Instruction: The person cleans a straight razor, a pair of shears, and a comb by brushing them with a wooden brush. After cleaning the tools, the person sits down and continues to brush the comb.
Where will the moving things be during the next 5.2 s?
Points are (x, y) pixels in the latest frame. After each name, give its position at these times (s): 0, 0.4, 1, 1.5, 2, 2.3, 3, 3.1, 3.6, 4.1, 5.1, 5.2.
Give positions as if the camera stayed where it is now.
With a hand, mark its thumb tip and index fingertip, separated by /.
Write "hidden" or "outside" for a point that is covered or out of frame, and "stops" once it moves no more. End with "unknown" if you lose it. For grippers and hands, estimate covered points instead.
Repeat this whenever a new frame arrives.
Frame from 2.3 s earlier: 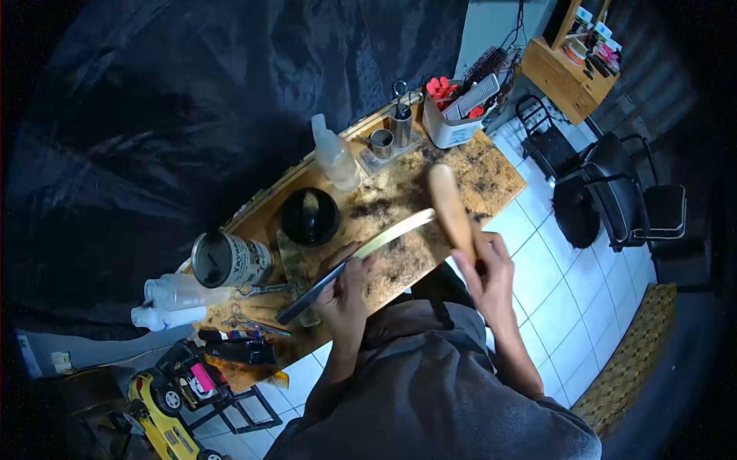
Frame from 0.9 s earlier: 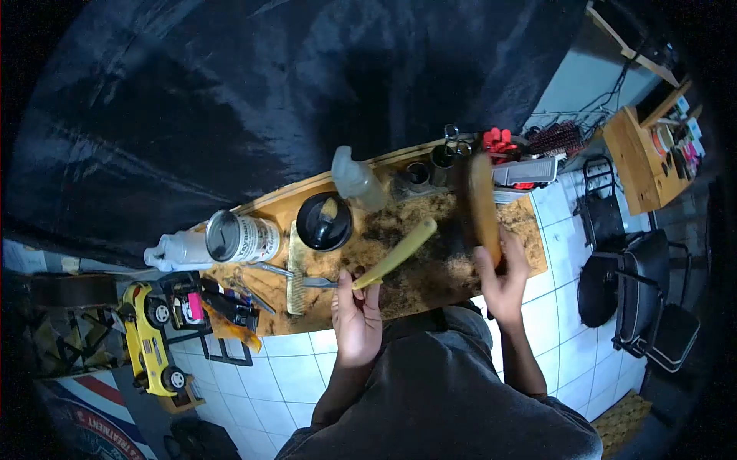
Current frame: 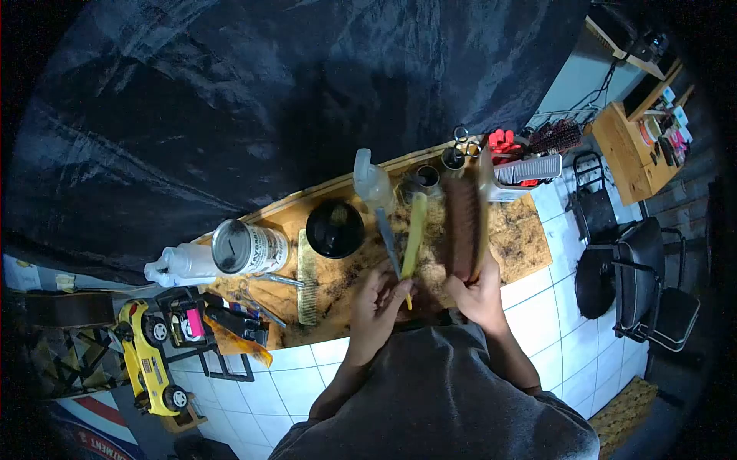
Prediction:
wooden brush: (470, 228) (446, 226) (447, 222) (464, 219) (499, 223) (485, 206) (482, 198) (476, 201) (478, 197) (481, 206) (315, 313) (291, 302)
straight razor with yellow handle: (409, 246) (412, 264) (377, 271) (409, 283) (451, 277) (433, 258) (423, 175) (417, 176) (422, 168) (424, 173) stops
left hand: (411, 285)/(400, 262) (395, 290)/(398, 279) (358, 278)/(410, 275) (396, 289)/(422, 290) (442, 298)/(443, 282) (431, 274)/(421, 253) (430, 176)/(418, 175) (425, 181)/(412, 182) (431, 170)/(417, 161) (428, 184)/(409, 167) (299, 329)/(295, 323) (293, 331)/(293, 323)
right hand: (444, 275)/(452, 246) (451, 257)/(470, 235) (447, 254)/(468, 234) (468, 254)/(485, 237) (472, 257)/(483, 235) (476, 239)/(478, 220) (478, 227)/(480, 215) (475, 231)/(478, 218) (478, 228)/(482, 209) (479, 239)/(482, 222) (336, 313)/(319, 291) (317, 306)/(297, 287)

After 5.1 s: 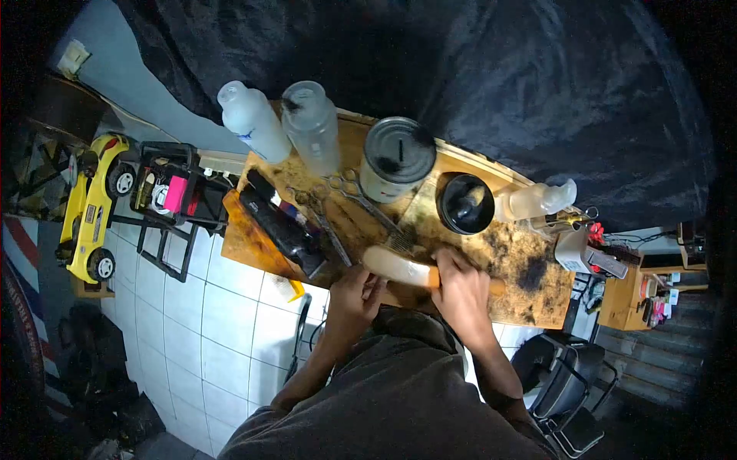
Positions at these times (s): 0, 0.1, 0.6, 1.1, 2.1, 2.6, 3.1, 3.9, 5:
wooden brush: (415, 273) (388, 246) (371, 232) (378, 226) (529, 287) (548, 289) (542, 284) (527, 291) (550, 328)
silver thinning shears: (366, 204) (366, 204) (366, 204) (366, 204) (451, 279) (464, 279) (462, 271) (471, 274) (494, 281)
left hand: (385, 282)/(380, 272) (372, 279)/(370, 269) (355, 283)/(354, 271) (350, 287)/(351, 276) (452, 268)/(454, 274) (478, 265)/(473, 275) (475, 260)/(474, 262) (490, 261)/(490, 264) (526, 309)/(529, 290)
right hand: (438, 285)/(440, 255) (416, 267)/(413, 236) (407, 239)/(402, 217) (394, 256)/(401, 236) (514, 322)/(529, 301) (532, 311)/(555, 301) (528, 313)/(543, 298) (518, 322)/(532, 306) (522, 340)/(533, 319)

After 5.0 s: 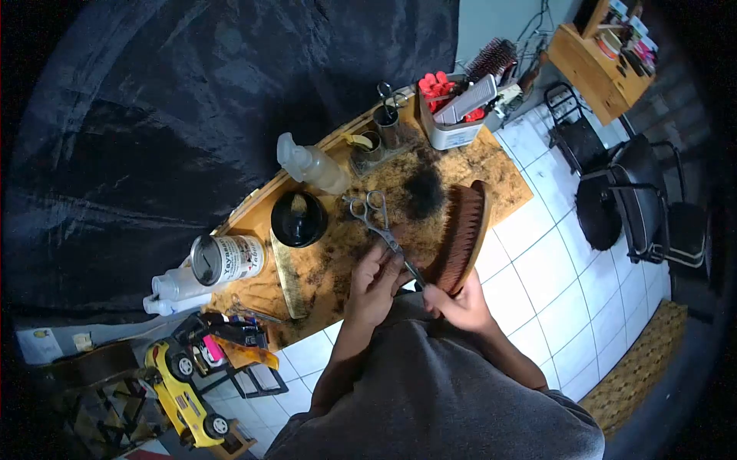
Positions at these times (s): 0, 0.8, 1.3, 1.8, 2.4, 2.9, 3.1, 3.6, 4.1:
wooden brush: (463, 242) (383, 320) (385, 323) (404, 277) (451, 209) (436, 203) (373, 283) (426, 213) (446, 233)
silver thinning shears: (389, 239) (384, 267) (378, 261) (394, 243) (377, 253) (374, 259) (377, 250) (395, 295) (371, 280)
left hand: (400, 256)/(401, 229) (371, 302)/(386, 276) (359, 303)/(373, 269) (364, 289)/(371, 276) (366, 288)/(366, 252) (363, 290)/(369, 262) (361, 284)/(368, 260) (367, 312)/(385, 287) (385, 289)/(389, 264)
right hand: (425, 288)/(428, 254) (402, 341)/(412, 312) (407, 345)/(410, 309) (418, 309)/(432, 279) (456, 247)/(481, 230) (438, 244)/(461, 223) (402, 302)/(410, 267) (418, 268)/(433, 245) (411, 269)/(419, 259)

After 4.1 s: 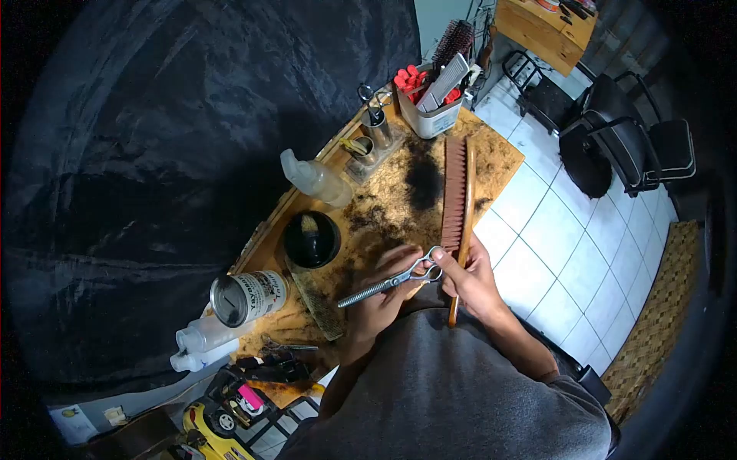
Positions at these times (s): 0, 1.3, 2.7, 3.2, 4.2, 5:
wooden brush: (459, 207) (427, 230) (407, 270) (418, 271) (420, 268) (476, 175)
silver thinning shears: (398, 278) (408, 257) (380, 295) (396, 249) (390, 249) (384, 264)
left hand: (417, 280)/(414, 254) (405, 277)/(411, 258) (364, 255)/(392, 240) (387, 271)/(399, 248) (377, 273)/(391, 271) (375, 263)/(394, 250)
right hand: (438, 250)/(442, 240) (444, 261)/(451, 232) (432, 293)/(429, 259) (444, 284)/(442, 254) (447, 292)/(440, 260) (481, 215)/(479, 217)

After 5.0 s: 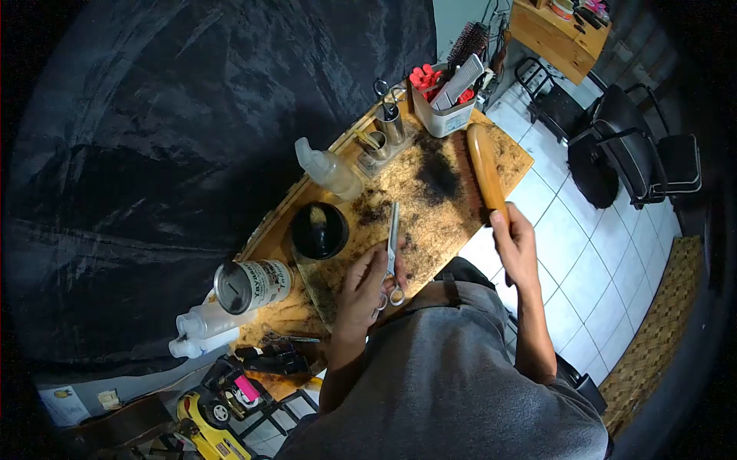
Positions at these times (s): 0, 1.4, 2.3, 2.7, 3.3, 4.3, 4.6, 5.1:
wooden brush: (486, 175) (417, 278) (445, 255) (435, 260) (439, 258) (483, 192) (469, 191) (499, 143)
silver thinning shears: (391, 258) (414, 239) (393, 289) (388, 311) (395, 311) (446, 270) (434, 243) (483, 216)
left hand: (383, 255)/(402, 244) (397, 271)/(412, 276) (382, 318)/(401, 314) (368, 337)/(391, 328) (373, 336)/(395, 332) (426, 301)/(435, 286) (444, 270)/(442, 257) (478, 249)/(475, 233)
right hand: (490, 213)/(488, 216) (440, 296)/(446, 277) (454, 286)/(468, 263) (445, 297)/(466, 268) (446, 300)/(459, 276) (474, 241)/(464, 222) (482, 231)/(483, 189) (522, 181)/(516, 156)

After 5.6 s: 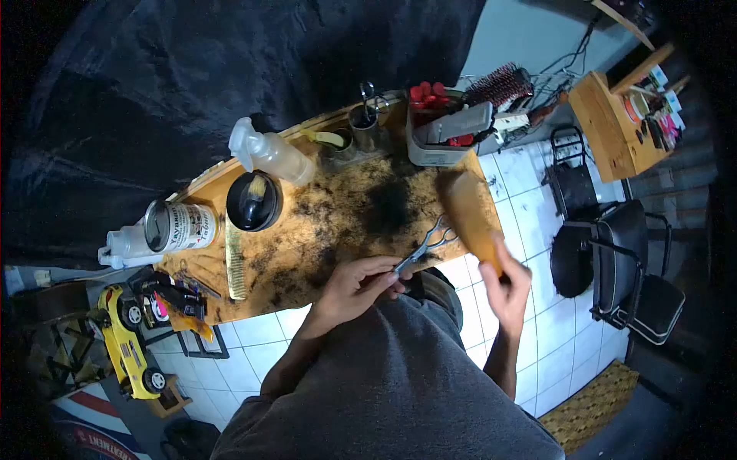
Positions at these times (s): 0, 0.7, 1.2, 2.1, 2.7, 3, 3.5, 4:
wooden brush: (474, 223) (450, 217) (419, 219) (382, 241) (373, 265) (424, 209) (399, 203) (431, 183)
silver thinning shears: (418, 252) (394, 274) (371, 250) (380, 219) (365, 238) (359, 248) (375, 239) (387, 249)
left hand: (394, 274)/(405, 266) (373, 256)/(377, 261) (341, 216)/(355, 235) (371, 243)/(377, 231) (358, 261)/(368, 255) (348, 242)/(371, 243) (368, 242)/(384, 212) (380, 258)/(398, 237)
right hand: (476, 260)/(484, 236) (431, 283)/(450, 244) (421, 276)/(418, 250) (409, 282)/(416, 238) (411, 287)/(406, 256) (438, 254)/(444, 219) (415, 246)/(430, 216) (440, 225)/(453, 202)

